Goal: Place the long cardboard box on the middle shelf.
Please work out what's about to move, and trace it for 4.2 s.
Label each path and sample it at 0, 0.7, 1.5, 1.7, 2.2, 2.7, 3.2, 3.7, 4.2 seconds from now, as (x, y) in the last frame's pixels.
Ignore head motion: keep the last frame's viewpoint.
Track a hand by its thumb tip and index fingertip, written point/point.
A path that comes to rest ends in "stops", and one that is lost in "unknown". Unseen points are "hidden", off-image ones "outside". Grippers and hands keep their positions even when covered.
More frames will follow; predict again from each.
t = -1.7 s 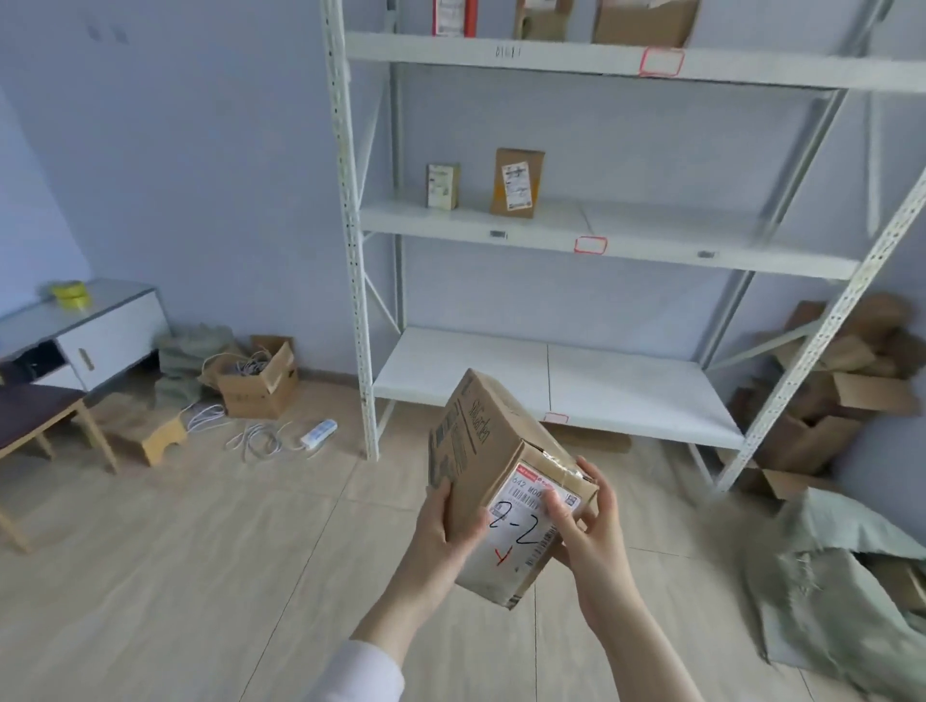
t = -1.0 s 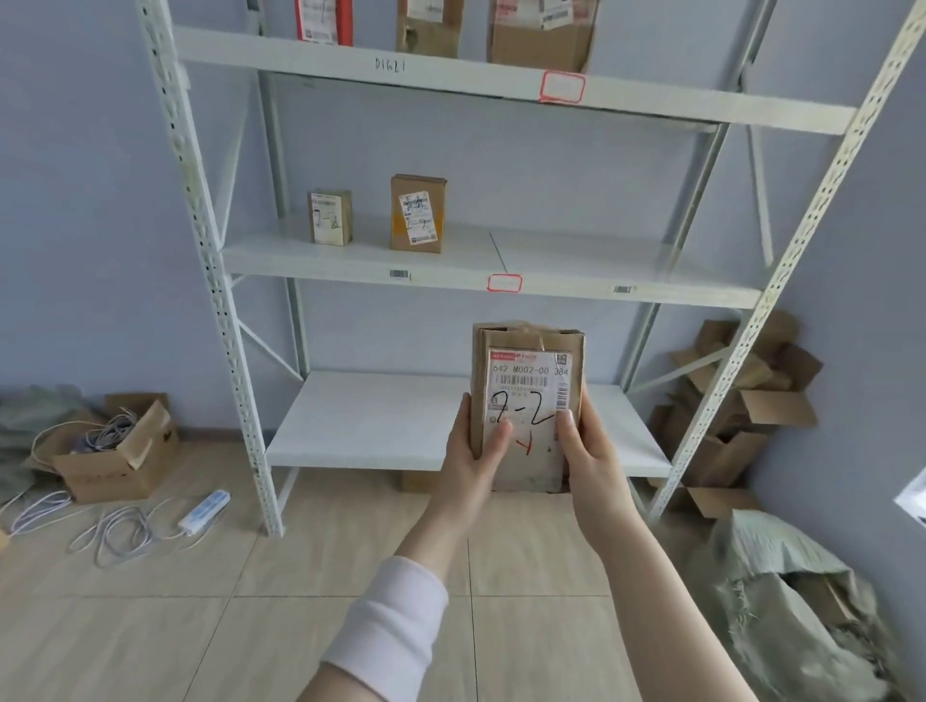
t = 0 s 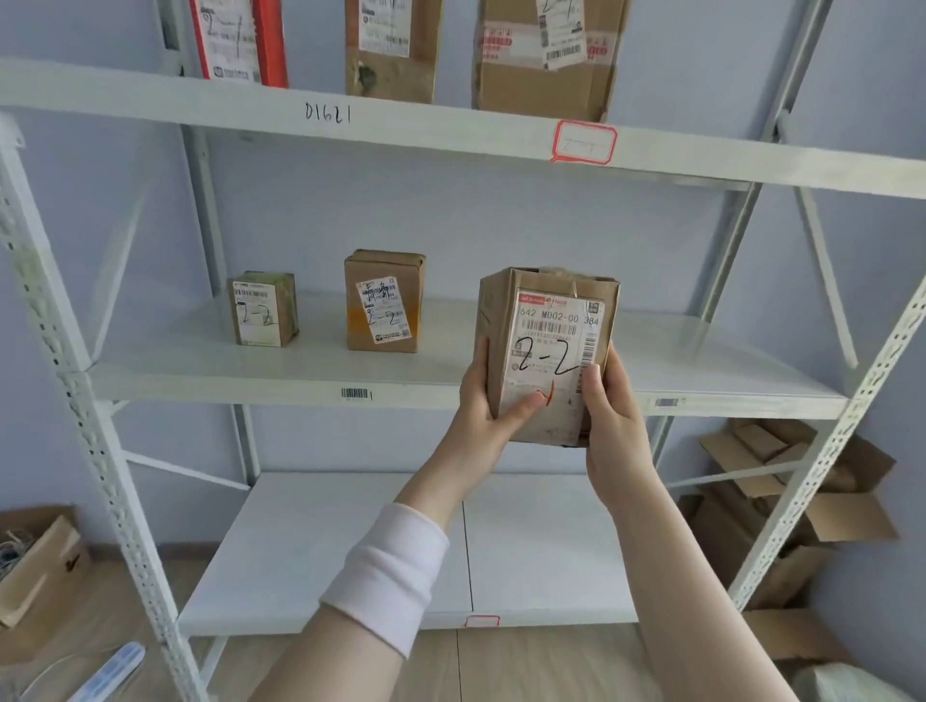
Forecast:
long cardboard box marked 2-2: (548, 358) (524, 310) (524, 296) (525, 296) (526, 294) (525, 294) (535, 302) (548, 310) (542, 303)
left hand: (542, 391)/(518, 332) (517, 345)/(485, 314) (520, 344)/(508, 319) (522, 344)/(512, 318) (524, 343)/(509, 315) (522, 342)/(508, 319) (524, 353)/(504, 330) (535, 364)/(512, 339) (530, 354)/(510, 330)
right hand: (585, 363)/(582, 323) (539, 324)/(534, 300) (537, 330)/(540, 317) (537, 332)/(542, 317) (541, 334)/(542, 317) (537, 344)/(538, 329) (547, 352)/(550, 338) (559, 362)/(561, 347) (553, 353)/(556, 339)

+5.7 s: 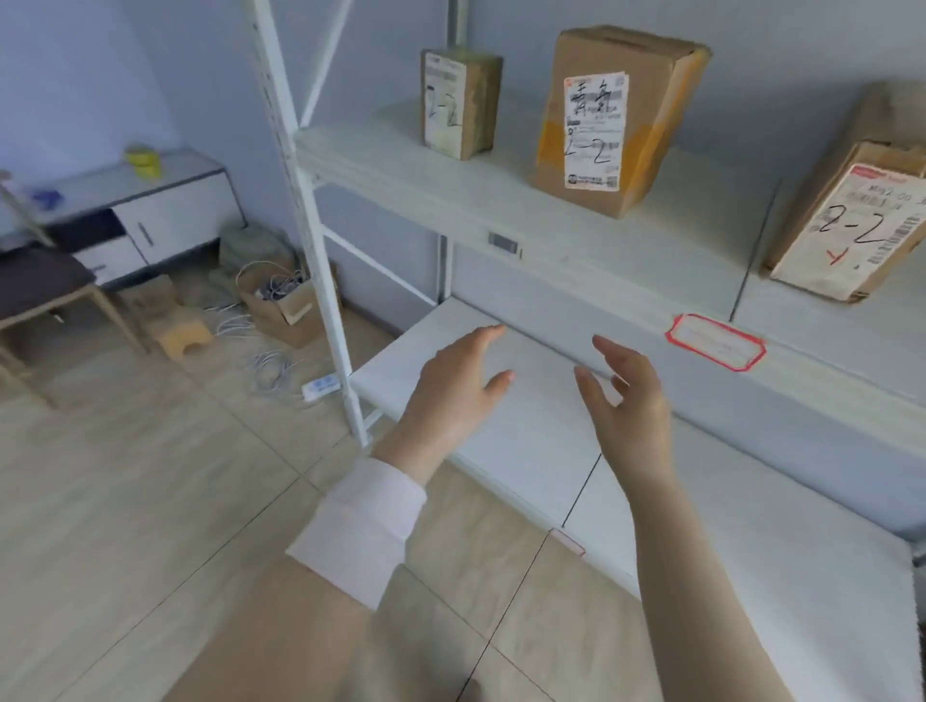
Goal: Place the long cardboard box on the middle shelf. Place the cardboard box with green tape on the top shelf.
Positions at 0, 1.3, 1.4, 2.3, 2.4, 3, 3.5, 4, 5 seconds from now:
left hand: (512, 367)/(501, 318) outside outside unknown
right hand: (578, 367)/(590, 337) outside outside unknown

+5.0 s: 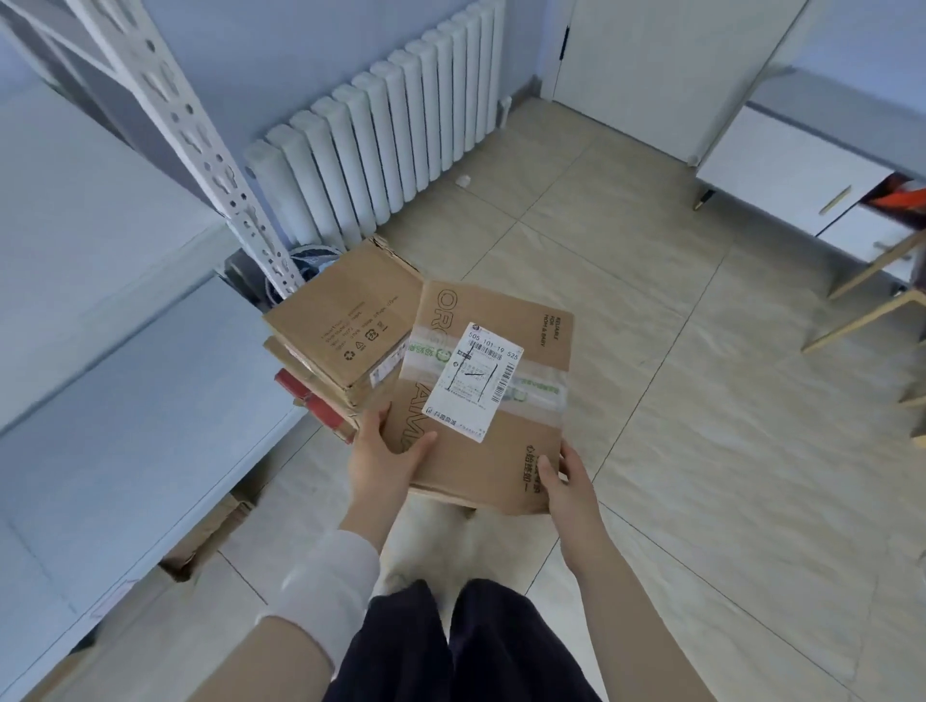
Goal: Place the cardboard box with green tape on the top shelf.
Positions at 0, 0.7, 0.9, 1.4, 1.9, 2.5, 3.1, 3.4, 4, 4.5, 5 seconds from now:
cardboard box with green tape: (482, 397) (246, 445) (157, 511) outside hidden hidden hidden hidden hidden hidden hidden
left hand: (435, 431)/(394, 401) (176, 573)/(93, 566) (92, 683)/outside outside unknown
right hand: (540, 455)/(547, 429) (337, 484)/(336, 433) (279, 519)/(266, 461) outside unknown

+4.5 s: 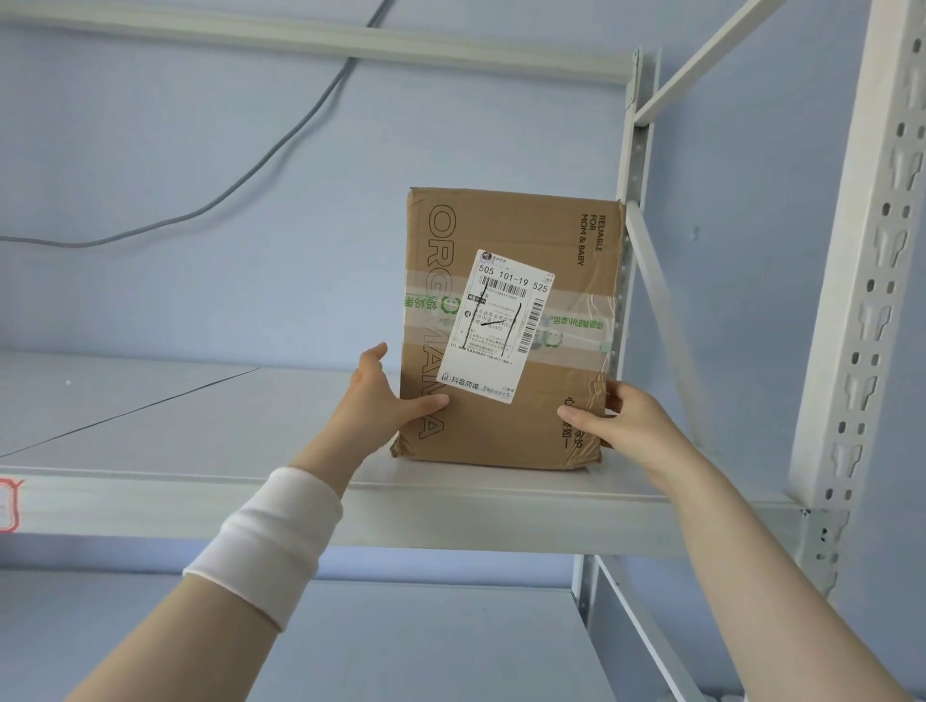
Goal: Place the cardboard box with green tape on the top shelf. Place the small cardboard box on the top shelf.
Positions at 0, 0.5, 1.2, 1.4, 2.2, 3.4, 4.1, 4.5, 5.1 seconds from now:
cardboard box with green tape: (509, 329) (489, 326) (484, 325) (483, 323) (468, 323) (505, 454) hidden hidden hidden
left hand: (445, 394)/(385, 342) (436, 391)/(407, 364) (436, 384)/(407, 359) (435, 380)/(402, 355) (410, 415)/(382, 377) outside outside outside outside
right hand: (553, 410)/(572, 384) (519, 398)/(527, 388) (511, 388)/(519, 380) (517, 383)/(551, 373) (472, 431)/(521, 390) outside outside outside outside

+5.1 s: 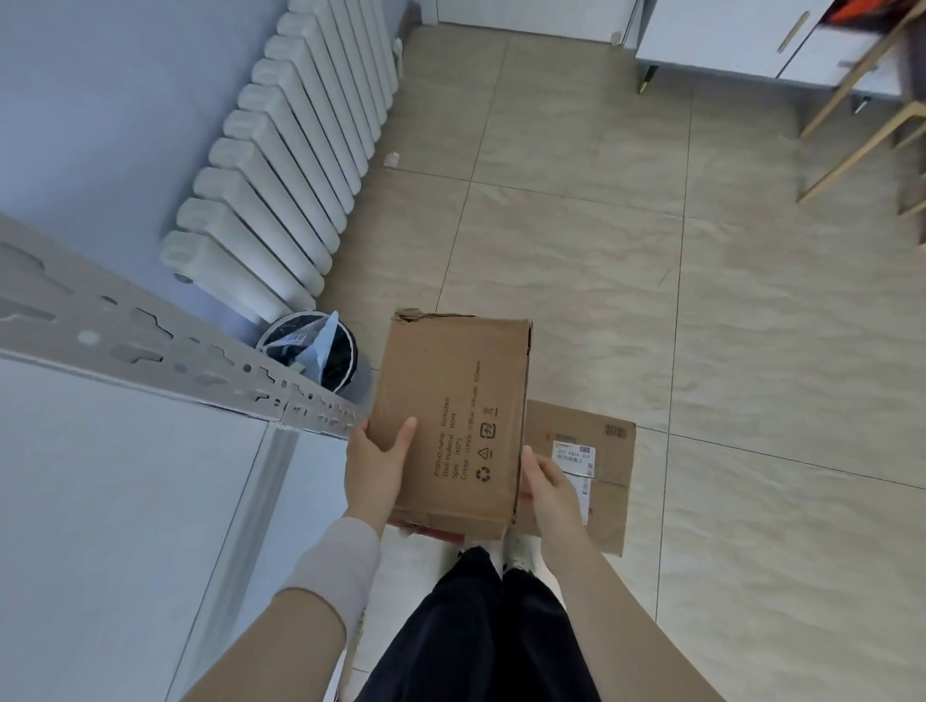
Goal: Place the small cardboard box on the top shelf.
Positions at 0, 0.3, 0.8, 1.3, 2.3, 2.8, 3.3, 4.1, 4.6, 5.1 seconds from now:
small narrow cardboard box marked 1-1: (451, 420) (464, 371) (502, 352) (529, 339) outside outside hidden hidden hidden hidden
left hand: (413, 416)/(378, 414) (418, 383)/(382, 385) (442, 371)/(407, 373) (545, 390)/(474, 347) outside outside unknown
right hand: (525, 448)/(513, 455) (528, 415)/(545, 397) (554, 406)/(552, 397) (540, 402)/(567, 367) outside outside unknown

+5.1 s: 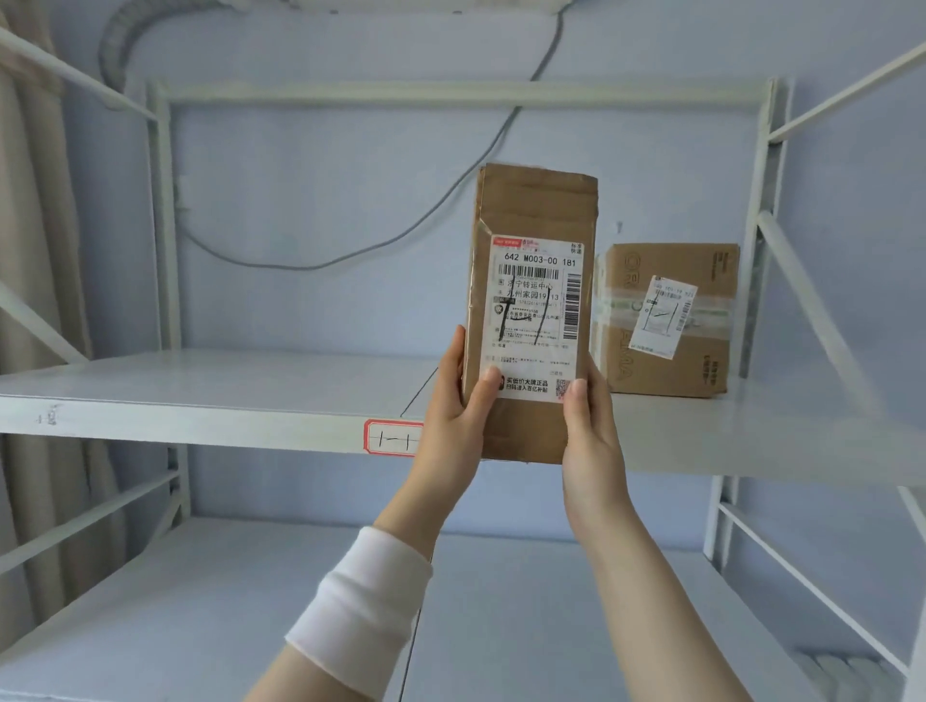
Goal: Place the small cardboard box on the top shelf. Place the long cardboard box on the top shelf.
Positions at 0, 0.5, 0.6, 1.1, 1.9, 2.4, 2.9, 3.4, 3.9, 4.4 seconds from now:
small narrow cardboard box marked 1-1: (531, 313) (505, 306) (500, 311) (490, 319) (495, 318) (497, 316) (485, 314) (485, 314) (485, 314) hidden
left hand: (493, 365)/(469, 323) (477, 350)/(459, 320) (473, 354)/(457, 325) (476, 356)/(472, 344) (480, 351)/(471, 342) (480, 353)/(464, 336) (464, 351)/(449, 331) (489, 393)/(496, 368) (740, 577)/(752, 532) outside
right hand: (571, 376)/(567, 341) (532, 360)/(533, 334) (524, 361)/(528, 335) (510, 358)/(505, 344) (511, 354)/(514, 345) (508, 347)/(517, 343) (521, 347)/(545, 341) (546, 414)/(557, 394) (827, 634)/(843, 598) outside

